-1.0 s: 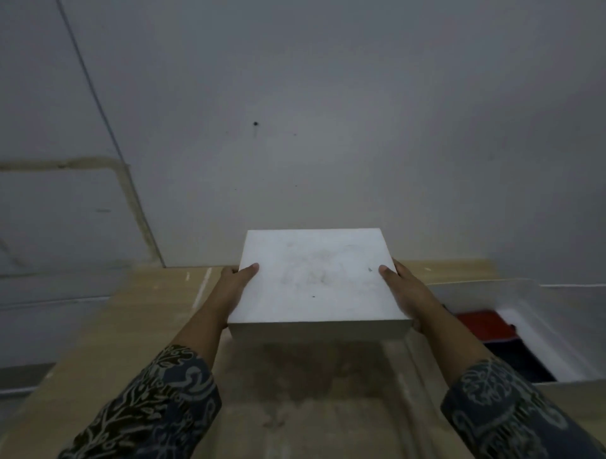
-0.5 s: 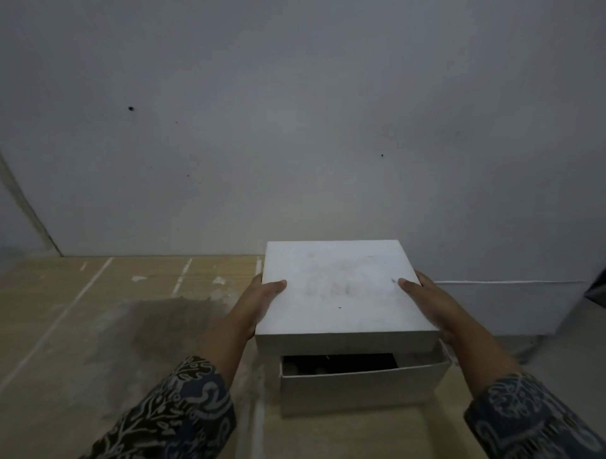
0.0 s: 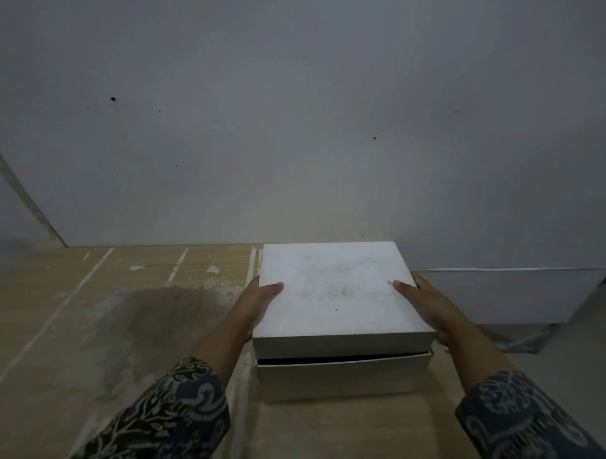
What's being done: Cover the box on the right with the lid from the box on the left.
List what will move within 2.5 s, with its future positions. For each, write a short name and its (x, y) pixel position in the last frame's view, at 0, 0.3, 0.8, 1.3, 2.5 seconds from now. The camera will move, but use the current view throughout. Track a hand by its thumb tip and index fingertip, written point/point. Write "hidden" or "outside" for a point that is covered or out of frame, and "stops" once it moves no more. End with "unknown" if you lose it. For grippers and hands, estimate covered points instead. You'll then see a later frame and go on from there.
white box lid: (338, 291) (339, 295) (338, 306) (341, 313) (316, 227)
white cardboard box: (343, 374) (343, 374) (343, 374) (344, 378) (316, 264)
left hand: (283, 285)/(281, 277) (284, 290)/(281, 281) (287, 298)/(276, 288) (318, 333)/(301, 304) (297, 237)/(293, 226)
right hand: (395, 278)/(398, 274) (396, 283)/(398, 280) (392, 292)/(396, 286) (366, 338)/(364, 319) (331, 236)/(333, 236)

